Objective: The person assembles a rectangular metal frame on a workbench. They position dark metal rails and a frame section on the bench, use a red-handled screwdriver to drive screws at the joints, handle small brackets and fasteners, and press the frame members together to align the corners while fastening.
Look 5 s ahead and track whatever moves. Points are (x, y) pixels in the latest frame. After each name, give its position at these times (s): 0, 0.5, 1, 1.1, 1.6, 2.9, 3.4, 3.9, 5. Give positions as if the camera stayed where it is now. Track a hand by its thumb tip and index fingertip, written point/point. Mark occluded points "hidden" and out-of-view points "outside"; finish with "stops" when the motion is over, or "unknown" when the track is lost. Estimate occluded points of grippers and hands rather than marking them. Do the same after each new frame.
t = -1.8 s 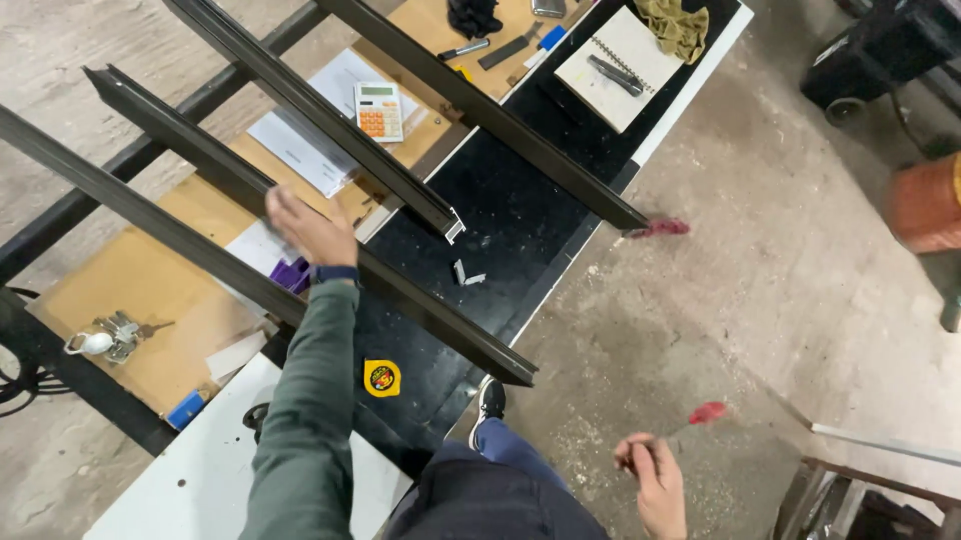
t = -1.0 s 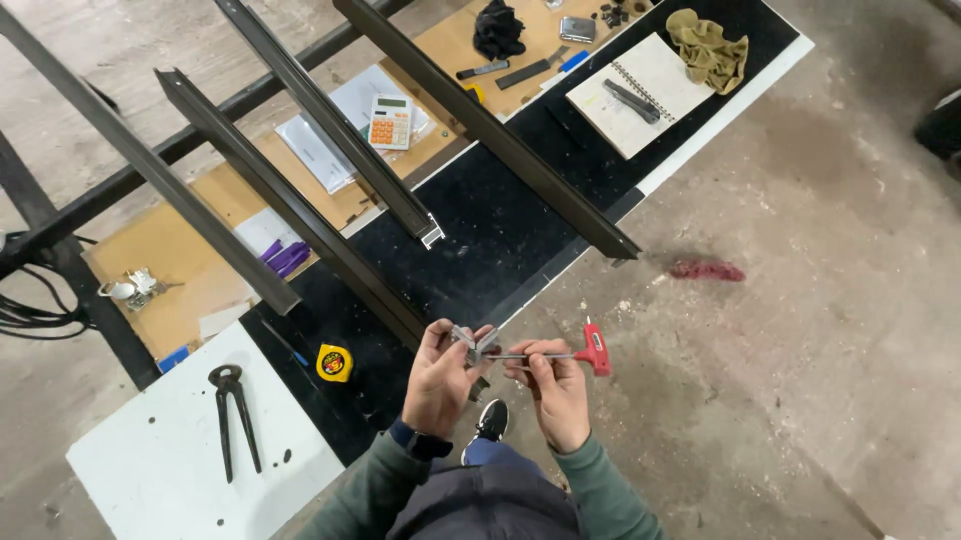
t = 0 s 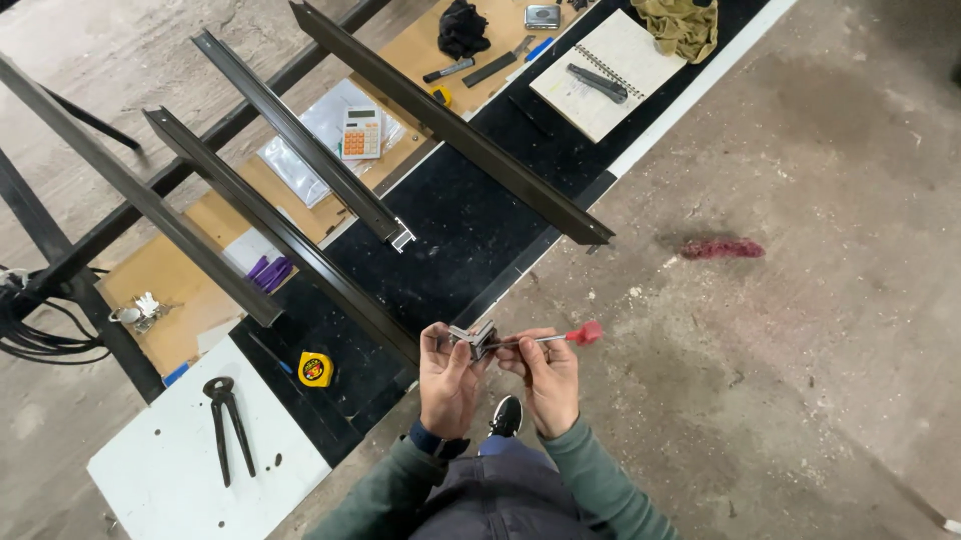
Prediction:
red T-handle hex screwdriver: (577, 334) (587, 344) (576, 334) (566, 324) (492, 240) (496, 230) (496, 230) (496, 230) (566, 346)
small silver corner bracket: (478, 341) (490, 340) (489, 340) (485, 339) (402, 334) (496, 402) (487, 399) hidden hidden
long dark metal rail: (294, 247) (294, 247) (294, 247) (294, 247) (294, 247) (340, 237) (346, 225) (356, 228) (341, 249)
left hand: (460, 344)/(448, 330) (471, 339)/(457, 326) (462, 332)/(460, 324) (456, 331)/(459, 323) (394, 343)/(389, 338) (468, 321)/(456, 329) (471, 321)/(462, 327) stops
right hand: (528, 340)/(522, 336) (532, 342)/(528, 338) (523, 339)/(519, 316) (519, 337)/(515, 316) (498, 267)/(497, 248) (504, 402)/(491, 399) (488, 408)/(479, 401) (490, 401)/(483, 386) (564, 350)/(565, 337)

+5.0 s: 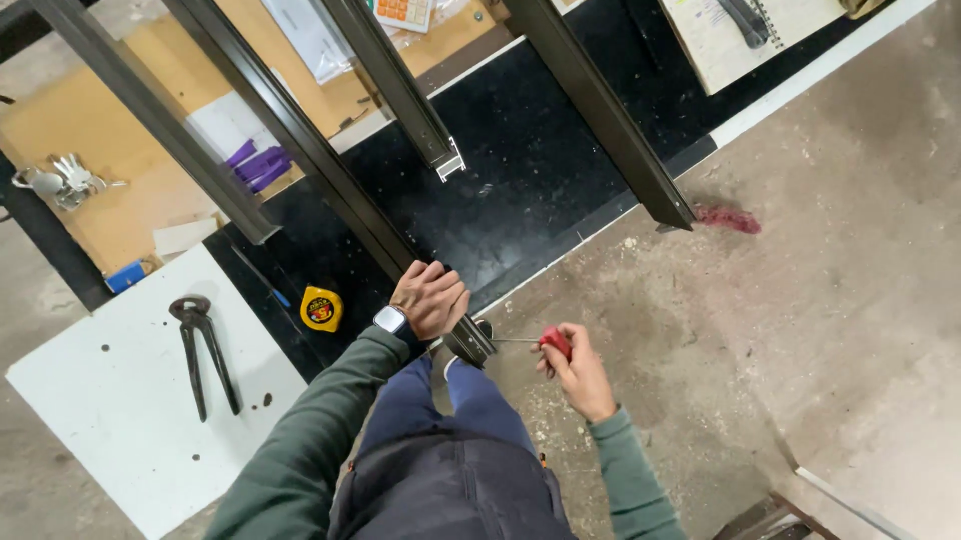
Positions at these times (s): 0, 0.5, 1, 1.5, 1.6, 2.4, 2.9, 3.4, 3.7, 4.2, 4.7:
red T-handle hex screwdriver: (550, 342) (550, 382) (570, 405) (543, 343) (536, 327) (519, 355) (667, 400) (554, 335) (515, 303) (494, 212) (440, 190)
long dark metal rail: (318, 165) (324, 172) (324, 171) (330, 144) (330, 144) (332, 139) (327, 129) (311, 125) (300, 135) stops
black pen: (673, 60) (673, 60) (673, 60) (673, 60) (673, 60) (673, 60) (673, 60) (673, 60) (673, 60) (673, 60) (649, 64)
left hand: (464, 294)/(450, 302) (470, 301)/(457, 307) (478, 303)/(468, 298) (529, 354)/(536, 334) (522, 329)/(528, 315) (458, 344)/(474, 305) (457, 338)/(473, 298) (483, 365)/(505, 312) (528, 310)/(531, 296) (512, 161)/(501, 131) (622, 93)/(613, 75)
right hand: (548, 347)/(552, 332) (539, 383)/(541, 376) (557, 401)/(561, 394) (561, 385)/(583, 342) (555, 382)/(560, 346) (569, 411)/(568, 403) (584, 406)/(583, 395) (570, 393)/(569, 381) (554, 365)/(557, 344) (757, 322)/(765, 296) (837, 71)/(850, 46)

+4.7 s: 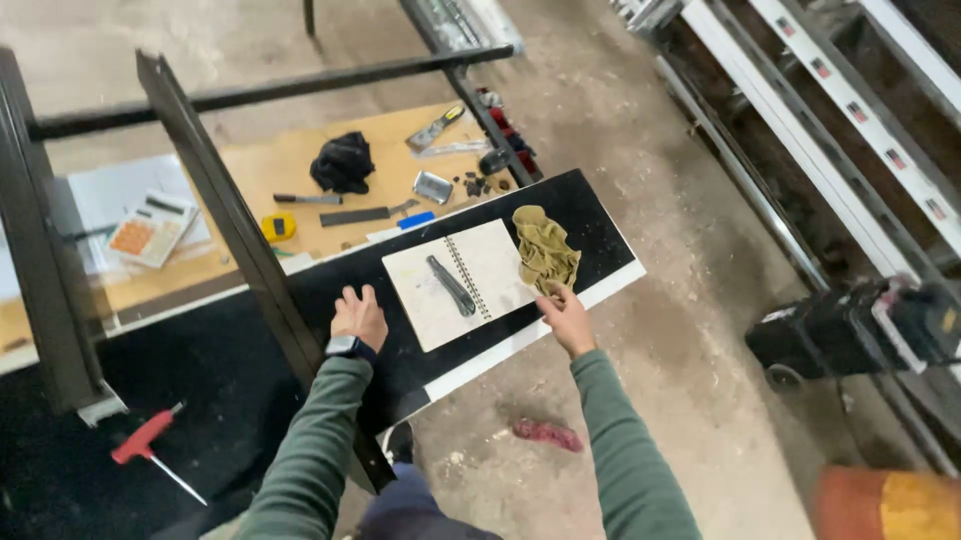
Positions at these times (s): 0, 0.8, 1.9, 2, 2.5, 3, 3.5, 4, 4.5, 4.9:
long dark mitred metal rail: (258, 270) (258, 270) (258, 270) (258, 270) (258, 270) (266, 270) (434, 321) (471, 306) (499, 316) (485, 312)
short dark mitred metal rail: (33, 240) (33, 240) (33, 240) (33, 240) (33, 240) (33, 240) (33, 240) (33, 240) (109, 222) outside
open spiral notebook: (459, 282) (460, 272) (388, 176) (385, 172) (403, 169) stops
olive cloth rag: (545, 251) (523, 255) (442, 161) (449, 156) (475, 152) stops
grey utility knife: (451, 285) (439, 288) (376, 191) (374, 185) (395, 178) stops
black pen: (376, 300) (366, 306) (312, 172) (335, 172) (389, 199) stops
left hand: (382, 314)/(373, 300) (386, 331)/(378, 336) (324, 200)/(307, 194) (334, 204)/(316, 197) (303, 346)/(248, 361) (308, 376)/(268, 372) (361, 378)/(358, 352) (179, 303)/(132, 301) (125, 285)/(125, 301) (23, 287)/(19, 296)
right hand: (539, 304)/(549, 285) (523, 271)/(529, 259) (434, 177)/(447, 157) (442, 176)/(455, 149) (482, 241)/(475, 219) (395, 287)/(378, 252) (500, 299)/(479, 264) (517, 311)/(502, 279) (496, 342)/(487, 297) (456, 319)/(455, 280)

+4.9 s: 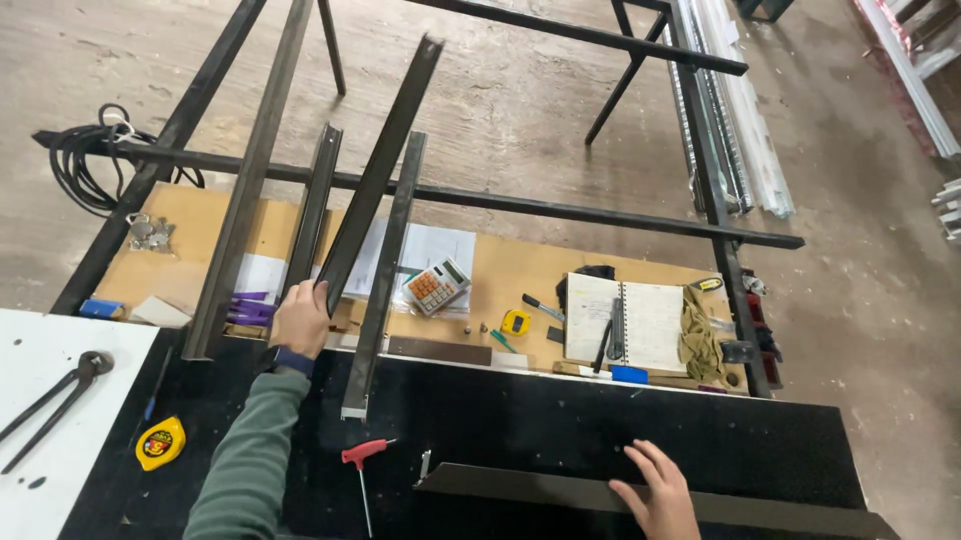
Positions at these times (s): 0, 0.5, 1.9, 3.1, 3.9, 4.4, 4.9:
long dark mitred metal rail: (653, 504) (624, 499) (650, 486) (667, 464) (666, 459) stops
short dark mitred metal rail: (375, 180) (473, 346) (451, 275) stops
left hand: (326, 282)/(317, 284) (397, 313)/(417, 290) (451, 399)/(446, 351) (423, 443)/(447, 432) (425, 446)/(446, 445) stops
right hand: (614, 485)/(630, 447) (615, 443)/(630, 378) (466, 483)/(475, 433) (452, 476)/(453, 443) (454, 479)/(466, 449) stops

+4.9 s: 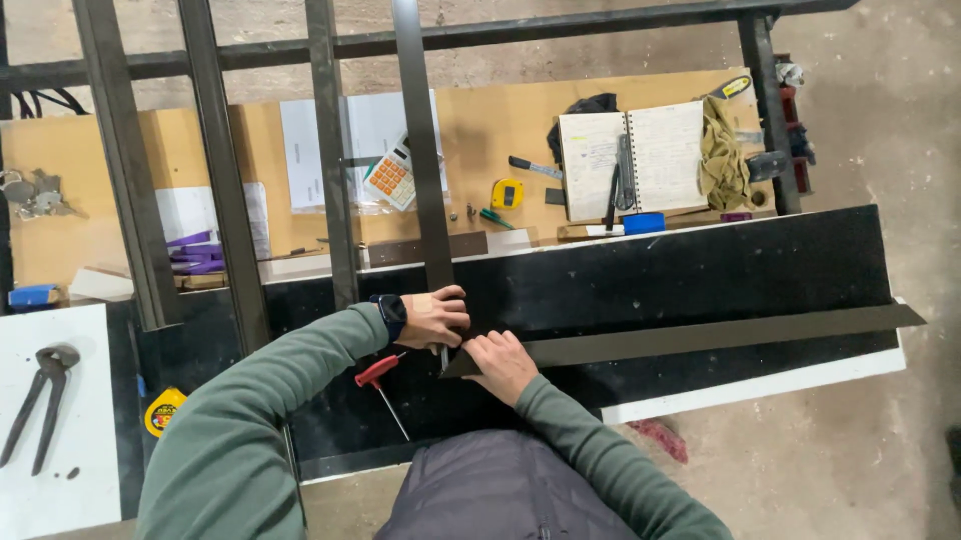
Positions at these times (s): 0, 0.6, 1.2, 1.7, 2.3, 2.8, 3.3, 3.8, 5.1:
red T-handle hex screwdriver: (375, 375) (375, 375) (375, 375) (375, 375) (375, 375) (375, 375) (375, 375) (375, 375) (339, 443)
long dark mitred metal rail: (683, 337) (688, 340) (694, 328) (701, 324) (710, 322) (717, 324) (692, 348) (666, 322) (515, 384)
short dark mitred metal rail: (425, 158) (428, 157) (422, 151) (424, 155) (428, 155) (430, 159) (437, 172) (432, 174) (429, 223)
left hand: (431, 354)/(451, 347) (436, 349)/(453, 345) (437, 344)/(452, 342) (439, 346)/(453, 341) (439, 347)/(457, 341) (436, 346)/(479, 319) (440, 337)/(460, 311) (446, 339)/(456, 323) (357, 439)/(344, 438)
right hand: (467, 380)/(471, 353) (467, 379)/(469, 348) (472, 375)/(468, 344) (474, 373)/(474, 347) (474, 371)/(476, 342) (475, 372)/(473, 339) (472, 380)/(482, 346) (481, 380)/(481, 347) (469, 339)/(416, 323)

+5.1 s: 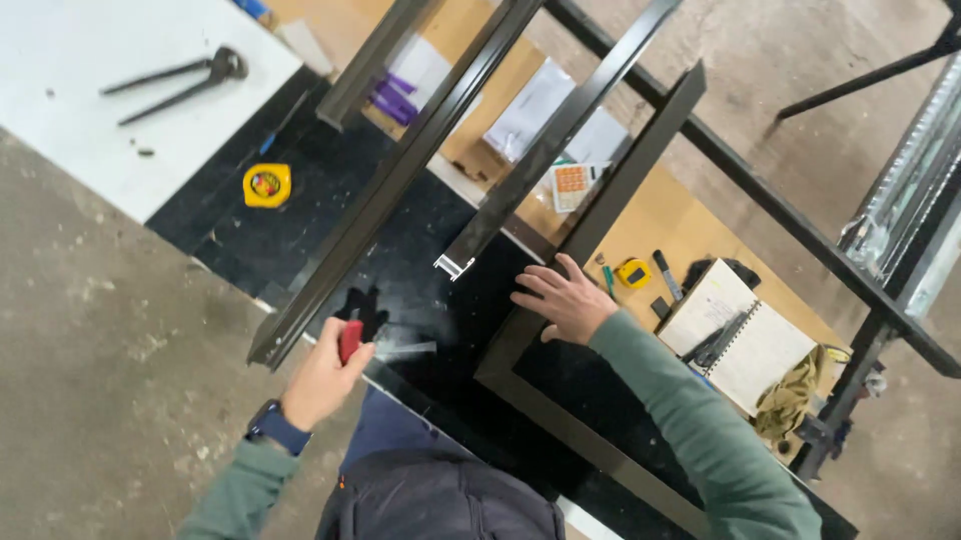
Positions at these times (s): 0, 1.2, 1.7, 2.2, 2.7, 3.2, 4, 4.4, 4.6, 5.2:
red T-handle hex screwdriver: (353, 342) (444, 385) (438, 388) (450, 384) (444, 384) (439, 380) (493, 375) (566, 349) (555, 351) (515, 292)
long dark mitred metal rail: (631, 472) (631, 472) (631, 472) (631, 472) (631, 472) (631, 472) (631, 472) (631, 472) (631, 472) (688, 449)
short dark mitred metal rail: (598, 218) (603, 164) (617, 166) (613, 163) (602, 171) (610, 176) (567, 221) (552, 227) (552, 227) hidden
short dark metal rail with silver bracket: (553, 138) (553, 138) (553, 138) (553, 138) (553, 138) (553, 138) (553, 138) (553, 138) (570, 108) (577, 132)
left hand: (372, 350)/(360, 341) (454, 392)/(452, 373) (446, 388)/(453, 364) (448, 392)/(467, 355) (445, 392)/(459, 361) (454, 378)/(461, 357) (488, 386)/(489, 356) (520, 219)/(509, 187) (505, 187)/(499, 129) (573, 147)/(555, 119)
right hand: (545, 335)/(513, 288) (552, 298)/(517, 277) (550, 297)/(518, 281) (555, 300)/(522, 282) (545, 295)/(517, 282) (550, 301)/(523, 283) (501, 402)/(498, 342) (555, 345)/(567, 331) (545, 366)/(575, 336) (666, 475)/(703, 459)

